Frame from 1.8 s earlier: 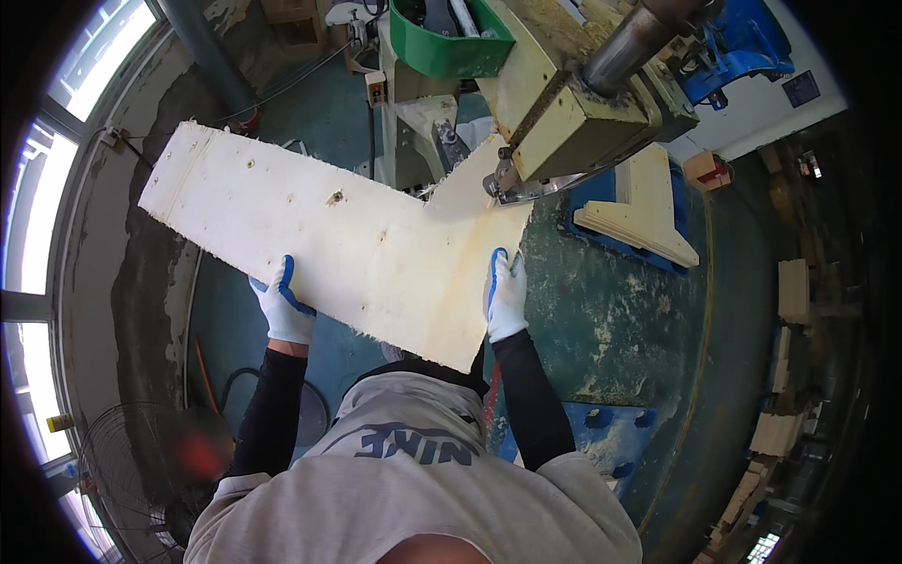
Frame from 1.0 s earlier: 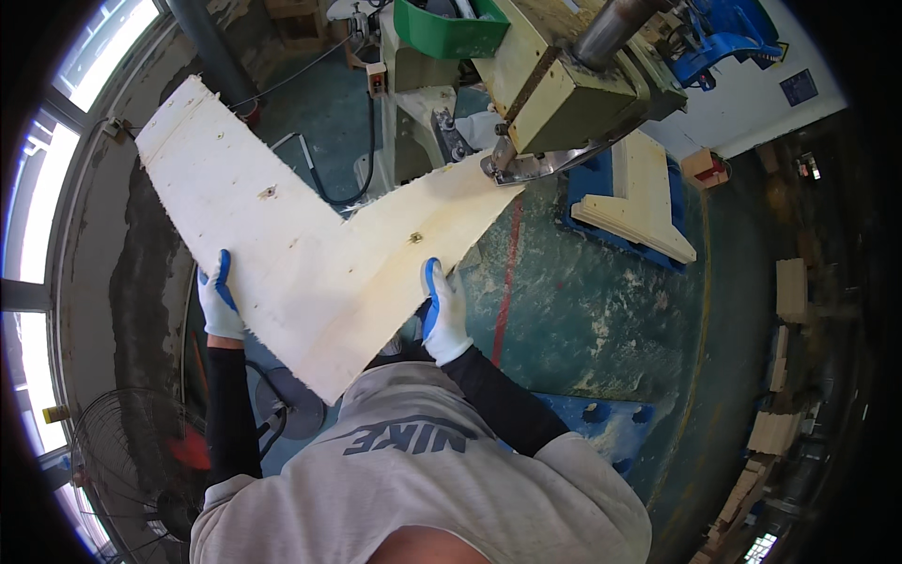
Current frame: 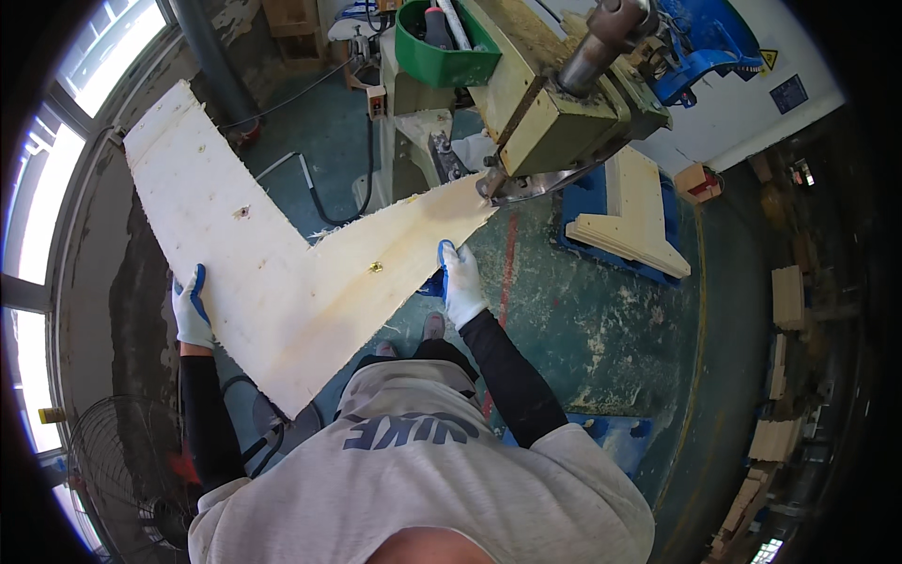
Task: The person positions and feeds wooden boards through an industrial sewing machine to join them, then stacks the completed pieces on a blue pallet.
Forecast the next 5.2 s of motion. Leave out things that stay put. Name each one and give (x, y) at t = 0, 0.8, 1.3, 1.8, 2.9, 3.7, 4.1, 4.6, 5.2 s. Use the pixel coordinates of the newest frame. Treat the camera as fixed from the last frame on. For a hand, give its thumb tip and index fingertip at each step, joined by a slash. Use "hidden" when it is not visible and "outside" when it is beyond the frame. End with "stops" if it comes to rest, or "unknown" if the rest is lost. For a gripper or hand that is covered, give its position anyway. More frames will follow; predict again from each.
L-shaped plywood board: (257, 276) (318, 373) (529, 332) (676, 284) (683, 222) (654, 217) (661, 214) (647, 212) (647, 212)
L-shaped plywood board: hidden hidden (543, 488) (543, 488) (543, 488) (543, 488) (543, 488) (543, 488) (541, 510)
left hand: (200, 268)/(196, 252) (262, 383)/(255, 367) (477, 324)/(473, 319) (645, 266)/(639, 262) (672, 249)/(664, 243) (647, 248)/(638, 240) (657, 254)/(648, 252) (626, 337)/(619, 342) (517, 450)/(526, 463)
right hand: (445, 244)/(437, 238) (495, 313)/(488, 303) (630, 326)/(636, 312) (717, 354)/(717, 352) (688, 239)/(689, 239) (658, 236)/(661, 233) (665, 239)/(664, 237) (654, 260)/(651, 260) (635, 325)/(632, 325)

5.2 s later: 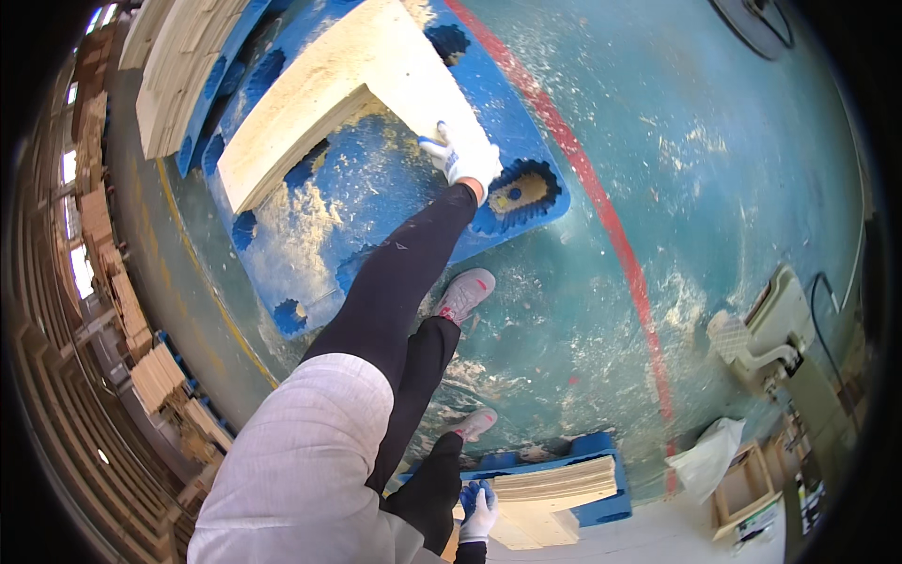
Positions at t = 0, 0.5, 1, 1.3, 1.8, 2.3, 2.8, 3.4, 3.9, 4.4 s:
L-shaped plywood board: (331, 73) (322, 90) (253, 180) (259, 361) outside outside outside outside hidden hidden
left hand: (491, 142)/(442, 132) (342, 235)/(326, 181) (248, 326)/(254, 263) (222, 500)/(237, 441) outside unknown
right hand: (483, 490)/(483, 482) (556, 473)/(554, 459) (578, 488)/(577, 472) (541, 506)/(542, 472) outside/(661, 551) outside outside outside outside outside

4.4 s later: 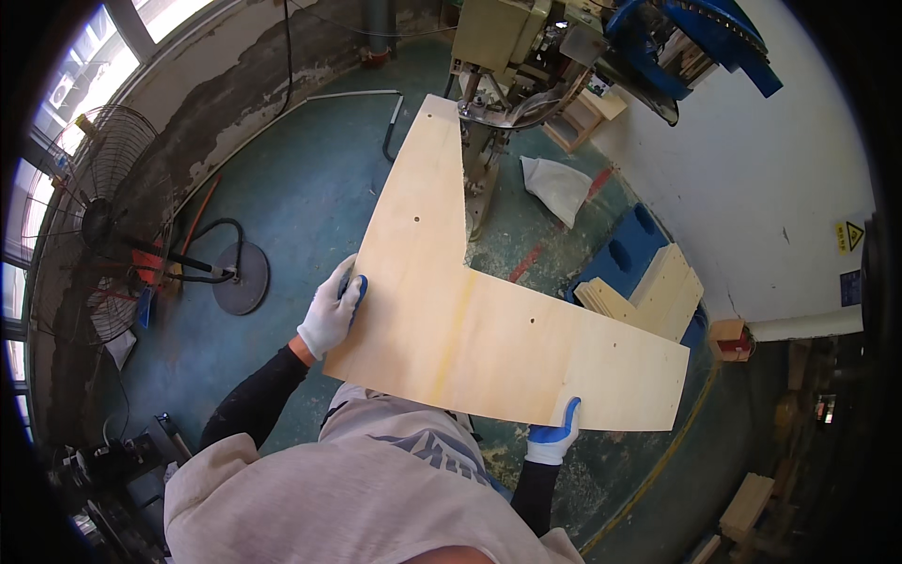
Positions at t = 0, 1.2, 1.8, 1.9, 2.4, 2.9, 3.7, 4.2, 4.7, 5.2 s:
L-shaped plywood board: (500, 347) (529, 343) (526, 340) (524, 342) (530, 296) (526, 223) (528, 235) (522, 231) (431, 202) (420, 170)
left hand: (360, 280)/(359, 257) (400, 271)/(397, 235) (397, 271)/(394, 239) (397, 267)/(394, 236) (395, 225)/(395, 196) (404, 164)/(408, 144) (400, 181)/(403, 161) (391, 188)/(392, 165) (296, 190)/(297, 168) (299, 142)/(303, 125)
right hand: (580, 400)/(567, 379) (608, 400)/(595, 381) (603, 403)/(593, 382) (603, 403)/(592, 381) (604, 363)/(593, 342) (604, 292)/(593, 278) (601, 304)/(589, 289) (606, 299)/(594, 282) (543, 267)/(527, 253) (517, 246)/(510, 232)

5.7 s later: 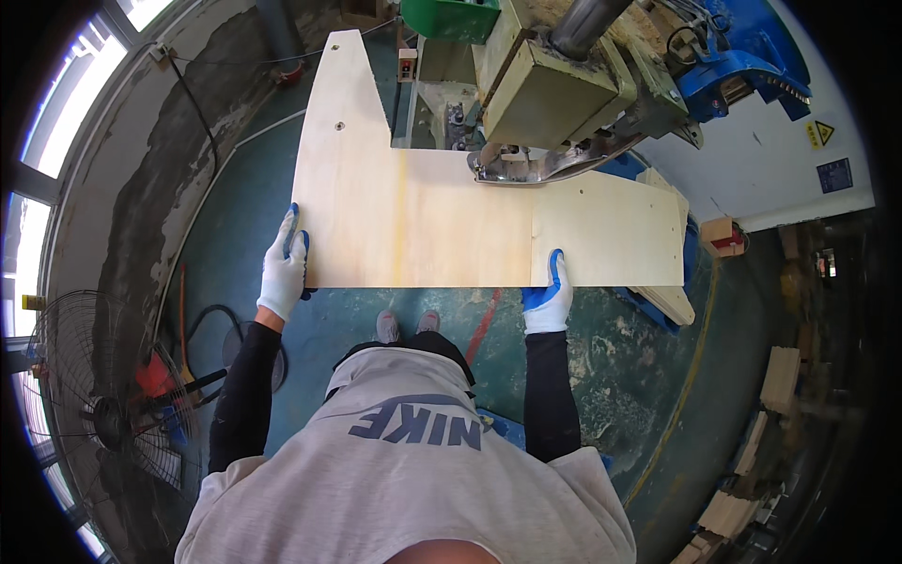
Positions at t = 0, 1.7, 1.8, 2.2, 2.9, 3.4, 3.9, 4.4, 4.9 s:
L-shaped plywood board: (440, 220) (339, 238) (340, 236) (345, 234) (334, 219) (343, 207) (343, 217) (237, 242) (232, 235)
left hand: (301, 231)/(292, 205) (205, 264)/(191, 241) (207, 262)/(192, 238) (215, 259)/(200, 234) (203, 227)/(192, 201) (218, 204)/(212, 182) (241, 220)/(227, 198) (143, 237)/(139, 220) (146, 245)/(140, 229)
right hand: (561, 252)/(550, 238) (542, 246)/(528, 233) (544, 244)/(530, 231) (550, 245)/(536, 233) (541, 256)/(527, 244) (605, 272)/(592, 254) (605, 270)/(593, 250) (512, 304)/(500, 283) (510, 264)/(507, 248)

